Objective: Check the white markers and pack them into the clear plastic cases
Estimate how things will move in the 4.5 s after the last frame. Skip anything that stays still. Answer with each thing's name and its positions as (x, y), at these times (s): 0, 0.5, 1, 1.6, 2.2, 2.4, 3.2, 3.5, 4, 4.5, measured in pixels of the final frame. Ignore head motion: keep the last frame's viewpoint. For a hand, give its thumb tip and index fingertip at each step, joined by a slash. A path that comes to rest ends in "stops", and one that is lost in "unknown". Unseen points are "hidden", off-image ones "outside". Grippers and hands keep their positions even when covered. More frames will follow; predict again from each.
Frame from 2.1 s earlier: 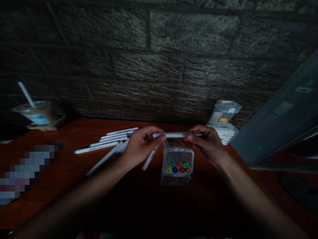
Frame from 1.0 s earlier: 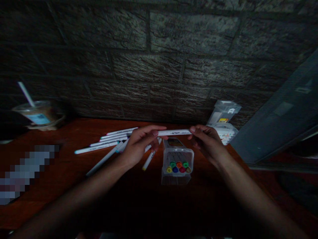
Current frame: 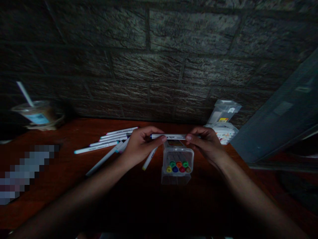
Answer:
white marker with blue end: (173, 137) (173, 135) (174, 131) (174, 131) (175, 115) (173, 106) (170, 108) (179, 122) (173, 108) (177, 110)
left hand: (167, 138)/(166, 136) (166, 136)/(165, 134) (162, 131)/(165, 128) (159, 131)/(165, 126) (166, 104)/(169, 103) (174, 99)/(173, 93) (175, 113)/(174, 103) (181, 125)/(183, 116) (165, 108)/(165, 102) (167, 119)/(169, 114)
right hand: (184, 135)/(188, 141) (183, 135)/(184, 133) (188, 130)/(189, 130) (190, 129)/(190, 129) (179, 127)/(180, 123) (172, 119)/(172, 115) (171, 120)/(167, 116) (176, 117)/(171, 111) (181, 114)/(178, 109) (188, 107)/(188, 100)

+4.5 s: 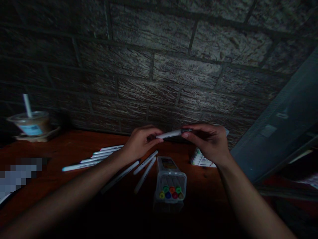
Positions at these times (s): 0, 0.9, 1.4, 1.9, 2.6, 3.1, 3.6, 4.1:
white marker with blue end: (172, 134) (171, 132) (174, 135) (185, 153) (211, 196) (187, 192) (167, 188) hidden
left hand: (162, 140)/(164, 136) (160, 136)/(159, 133) (162, 137)/(164, 133) (163, 140)/(167, 136) (168, 155)/(172, 157) stops

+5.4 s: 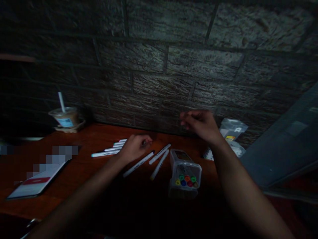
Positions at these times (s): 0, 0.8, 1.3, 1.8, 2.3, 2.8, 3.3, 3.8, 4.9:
white marker with red end: hidden hidden hidden (140, 141) (169, 135) (184, 149) stops
left hand: (150, 143)/(153, 144) (143, 141)/(150, 140) (129, 142)/(132, 144) (135, 143)/(136, 145) (172, 139)/(173, 136) (173, 150)/(177, 145) (171, 151)/(174, 144) (170, 150)/(174, 146) (168, 146)/(174, 143)
right hand: (179, 114)/(182, 122) (173, 133)/(174, 136) (175, 130)/(174, 133) (176, 129)/(175, 132) (175, 134)/(175, 140) (194, 153)/(194, 146) (193, 152)/(193, 147) (192, 154)/(192, 146) (196, 149)/(195, 147)

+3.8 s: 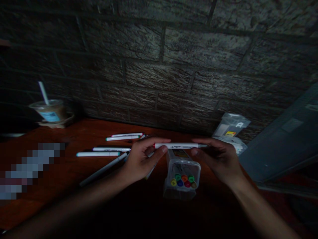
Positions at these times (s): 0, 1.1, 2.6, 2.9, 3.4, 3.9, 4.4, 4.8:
left hand: (166, 148)/(171, 142) (164, 143)/(170, 140) (163, 144)/(171, 140) (168, 147)/(171, 144) (170, 149)/(170, 146) (165, 144)/(172, 139) (171, 151)/(170, 151) (169, 150)/(171, 144)
right hand: (191, 151)/(191, 142) (195, 146)/(194, 143) (196, 148)/(196, 138) (195, 151)/(196, 143) (193, 152)/(193, 145) (197, 146)/(197, 140) (192, 155)/(193, 145) (194, 149)/(194, 143)

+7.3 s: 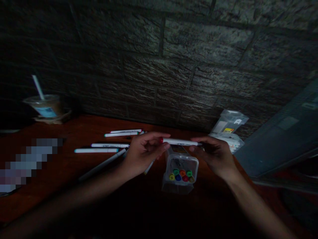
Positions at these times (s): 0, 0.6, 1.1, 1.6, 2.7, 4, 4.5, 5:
white marker with red end: (180, 142) (196, 136) (192, 130) (196, 142) (192, 132) (239, 219) (188, 176) hidden
left hand: (170, 146)/(171, 138) (202, 141)/(204, 130) (186, 127)/(187, 122) (200, 149)/(203, 139) (180, 118)/(176, 117) (183, 120)/(187, 127) (183, 122)/(187, 127) (182, 124)/(186, 128)
right hand: (189, 148)/(189, 141) (195, 144)/(196, 137) (201, 140)/(201, 135) (195, 147)/(193, 140) (199, 148)/(202, 142) outside (199, 186)/(192, 184) (188, 177)/(185, 174)

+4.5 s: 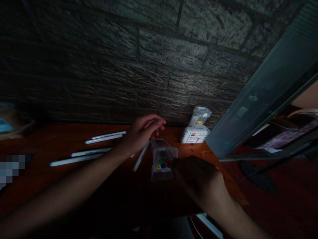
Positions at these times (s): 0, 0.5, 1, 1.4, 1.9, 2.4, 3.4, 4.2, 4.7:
clear plastic marker case with hinged lid: (162, 157) (162, 157) (162, 157) (164, 159) (171, 156) (183, 158) (173, 148) (166, 162) (165, 165)
left hand: (162, 121)/(166, 125) (162, 123)/(166, 125) (157, 127)/(165, 127) (158, 157)/(173, 143) (160, 163)/(174, 145) (172, 168)/(177, 144) (179, 159)/(169, 141) (163, 154)/(161, 128) (166, 151)/(162, 131)
right hand: (177, 166)/(173, 167) (171, 163)/(168, 162) (183, 166)/(179, 166) (172, 181)/(172, 164) (195, 170)/(188, 172) (208, 167)/(203, 152) (180, 141)/(180, 126) (170, 145)/(168, 134) (170, 149)/(168, 135)

